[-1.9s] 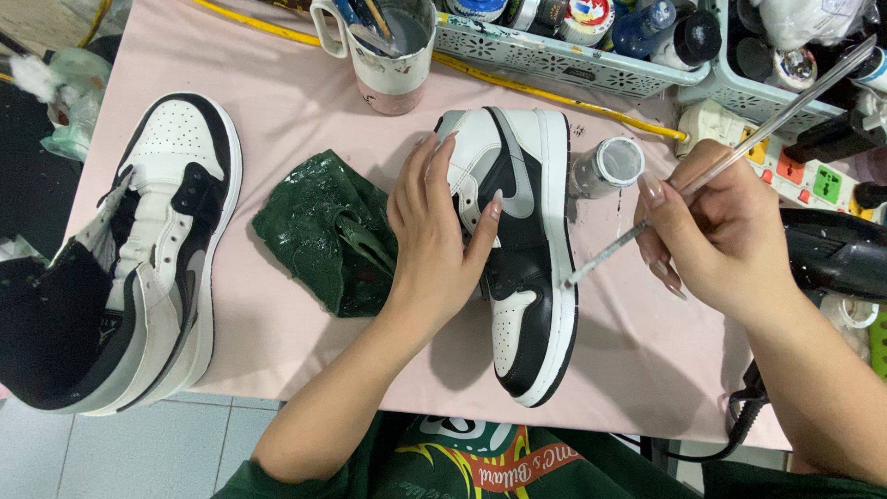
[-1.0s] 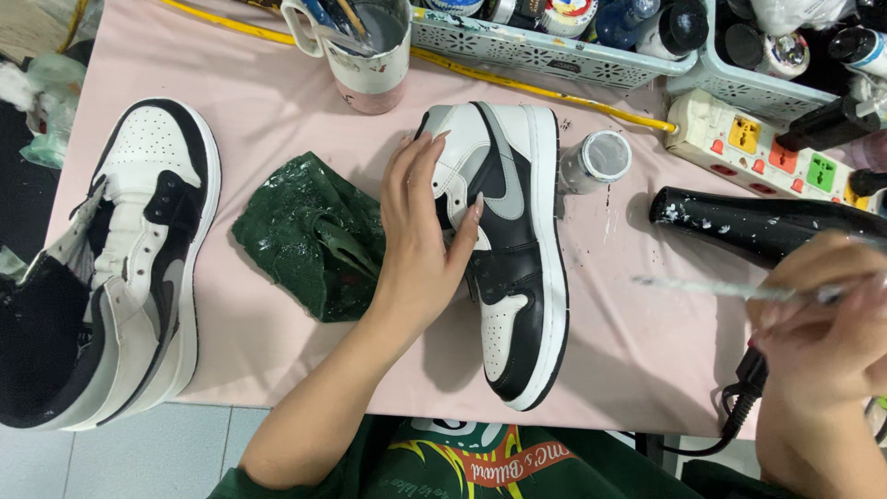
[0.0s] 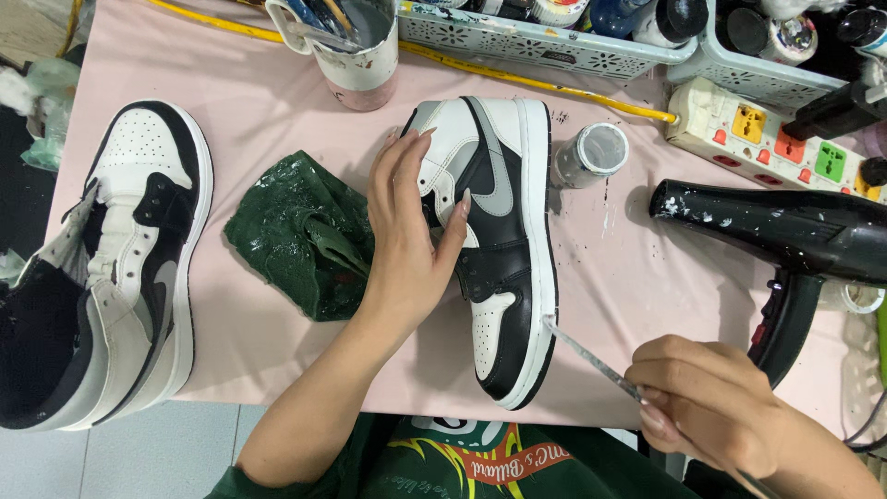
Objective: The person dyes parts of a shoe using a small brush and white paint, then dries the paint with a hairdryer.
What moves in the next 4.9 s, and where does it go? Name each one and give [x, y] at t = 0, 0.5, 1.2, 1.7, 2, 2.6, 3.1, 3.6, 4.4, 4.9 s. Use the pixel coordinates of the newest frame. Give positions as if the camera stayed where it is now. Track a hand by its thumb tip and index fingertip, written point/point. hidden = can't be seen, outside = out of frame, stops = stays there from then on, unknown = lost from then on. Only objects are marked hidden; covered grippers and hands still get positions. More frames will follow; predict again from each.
thin paintbrush: [665, 413] [817, 363] [602, 296] stops
black hairdryer: [797, 233] [797, 233] [797, 233] [840, 226] [830, 252] [821, 239] [815, 243] [804, 240] [799, 205] [806, 190]
left hand: [460, 205]/[420, 138] [458, 205]/[425, 140] [460, 208]/[432, 150] [472, 221]/[451, 162] [471, 218]/[449, 159] [471, 220]/[455, 161] [469, 221]/[455, 163] [470, 219]/[456, 164] [470, 221]/[447, 159] [472, 223]/[448, 161]
right hand: [633, 380]/[658, 394] [884, 351]/[813, 353] [769, 319]/[826, 309] [788, 324]/[804, 324] [836, 350]/[838, 342] [814, 327]/[812, 307] [811, 325]/[810, 303] [806, 317]/[805, 293] [814, 311]/[812, 279] [809, 307]/[812, 282]

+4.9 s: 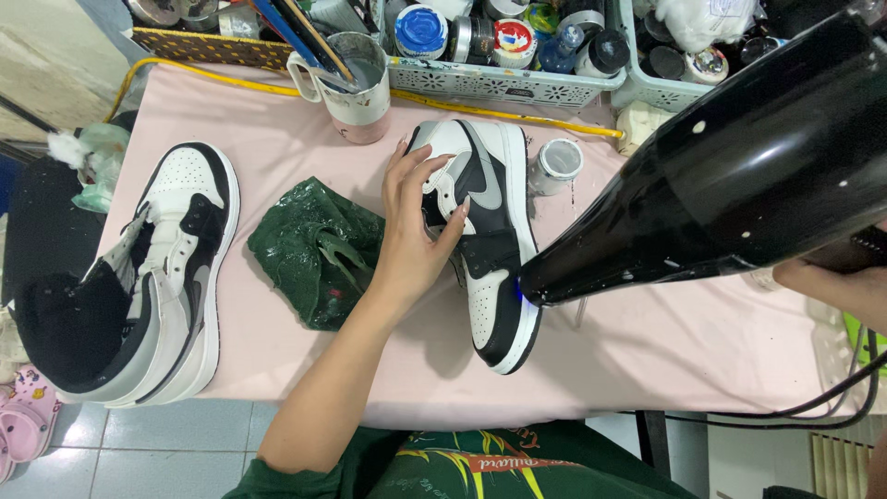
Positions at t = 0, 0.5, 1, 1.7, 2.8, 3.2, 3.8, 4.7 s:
black, white and grey sneaker: [485, 236] [485, 236] [485, 236] [483, 236] [484, 238] [482, 237] [483, 240] [482, 185]
black hairdryer: [748, 180] [749, 192] [753, 151] [751, 149] [749, 175] [746, 160] [762, 135] [757, 202]
left hand: [465, 210]/[443, 159] [464, 210]/[439, 160] [462, 209]/[439, 160] [458, 207]/[436, 160] [457, 208]/[438, 162] [456, 207]/[437, 162] [453, 205]/[422, 155] [476, 217]/[440, 167]
right hand: [770, 278]/[769, 257] [770, 280]/[770, 253] [771, 248]/[771, 216] [763, 241]/[766, 203] [757, 259]/[766, 223] [761, 261]/[766, 221] [763, 214]/[786, 190] [722, 262]/[724, 273]

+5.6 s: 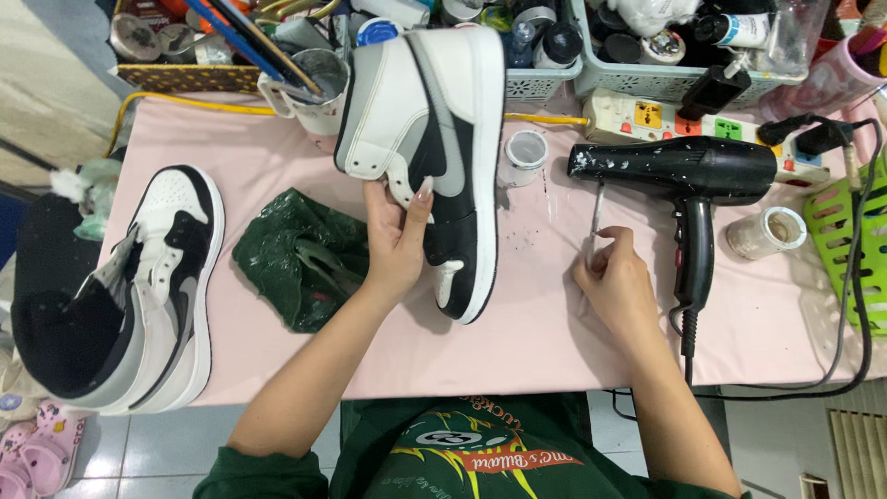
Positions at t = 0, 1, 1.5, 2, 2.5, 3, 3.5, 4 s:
thin paintbrush: [593, 243] [625, 65] [570, 93] [653, 52] hidden hidden hidden hidden
small jar of white paint: [524, 155] [524, 155] [525, 157] [540, 203] [478, 152] [492, 136] [498, 135] [504, 150]
left hand: [425, 192]/[400, 153] [426, 164]/[399, 124] [423, 173]/[400, 140] [413, 180]/[402, 198] [443, 68]/[516, 114] [431, 68]/[501, 82] [440, 76]/[492, 75] [454, 82]/[508, 94]
right hand: [576, 264]/[605, 238] [665, 165]/[665, 168] [514, 174]/[563, 149] [529, 233]/[613, 198] [851, 144]/[748, 103] [776, 172]/[764, 157] [602, 180]/[620, 175] [573, 195]/[604, 189]

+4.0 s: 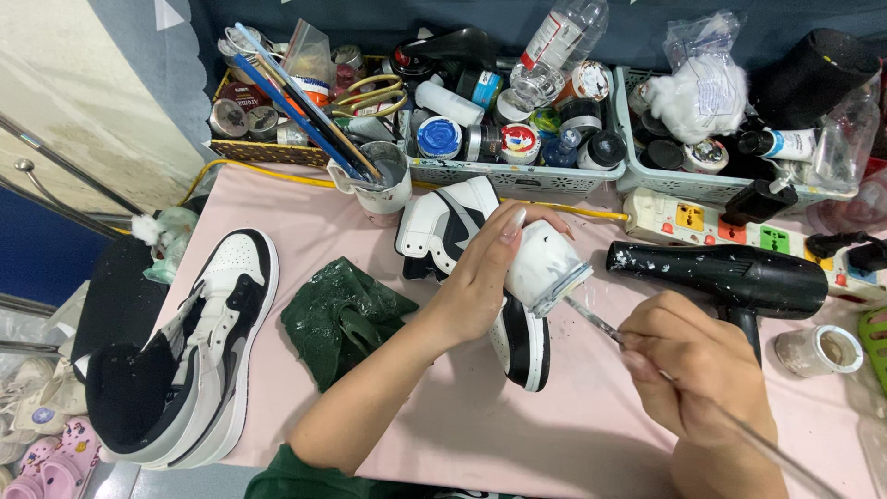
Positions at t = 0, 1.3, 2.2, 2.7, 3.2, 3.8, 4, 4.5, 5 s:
black, white and grey sneaker: [478, 266] [478, 266] [478, 266] [478, 266] [478, 266] [478, 266] [478, 266] [496, 288] [493, 279]
thin paintbrush: [700, 398] [731, 276] [677, 402] [745, 276] outside [850, 225] [838, 214] [815, 192] [775, 222]
small jar of white paint: [546, 268] [546, 255] [536, 268] [539, 256] [579, 262] [578, 255] [573, 242] [562, 243] [562, 243]
left hand: [510, 225]/[556, 230] [509, 222]/[542, 219] [500, 225]/[558, 223] [500, 213]/[552, 223] [568, 297]/[582, 231] [548, 274]/[581, 247] [541, 274]/[592, 196] [489, 218]/[474, 198] [482, 276]/[486, 281]
right hand: [614, 338]/[645, 342] [715, 252]/[708, 275] [581, 352]/[614, 334] [764, 243]/[749, 279] outside outside outside outside/[865, 265] [777, 227]/[771, 242]

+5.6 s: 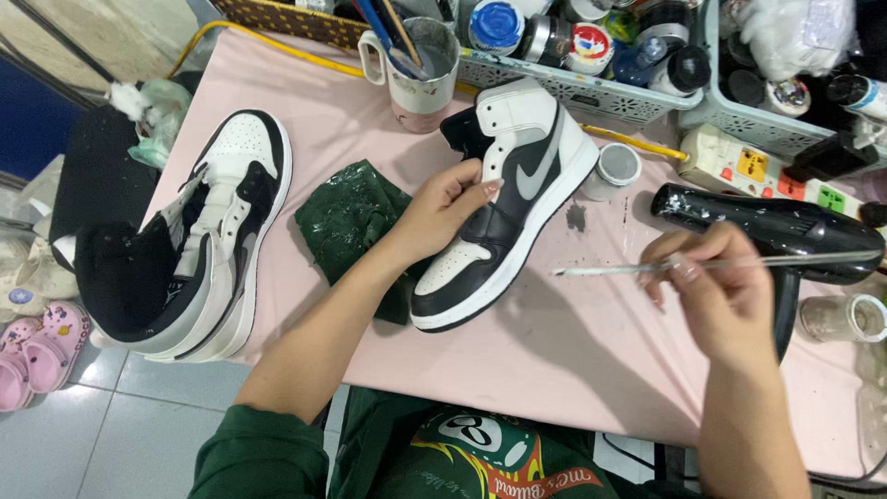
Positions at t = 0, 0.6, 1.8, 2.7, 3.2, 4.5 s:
thin paintbrush: [718, 263] [670, 246] [639, 304] [647, 265] [630, 265] [650, 276]
left hand: [497, 189]/[489, 203] [508, 204]/[483, 213] stops
right hand: [678, 264]/[688, 270] [664, 254]/[670, 272] [618, 308]/[638, 315] [681, 277]/[686, 296] [626, 273]/[635, 291] [635, 280]/[646, 295]

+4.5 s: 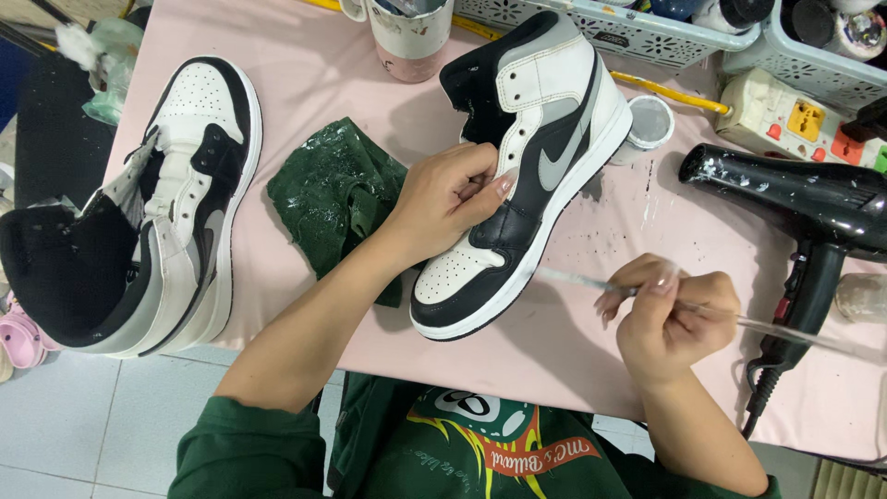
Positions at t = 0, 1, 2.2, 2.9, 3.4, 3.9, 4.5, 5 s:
thin paintbrush: [710, 313] [786, 246] [647, 208] stops
black hairdryer: [811, 201] [811, 201] [815, 200] [781, 323] [781, 313] [767, 322] [767, 334] [759, 347]
right hand: [664, 271]/[675, 287] [803, 223]/[785, 242] [767, 283]/[806, 297] [809, 371]/[819, 372] [800, 372]/[814, 367] [785, 364]/[813, 351] [790, 366]/[806, 360] [800, 367]/[810, 364]

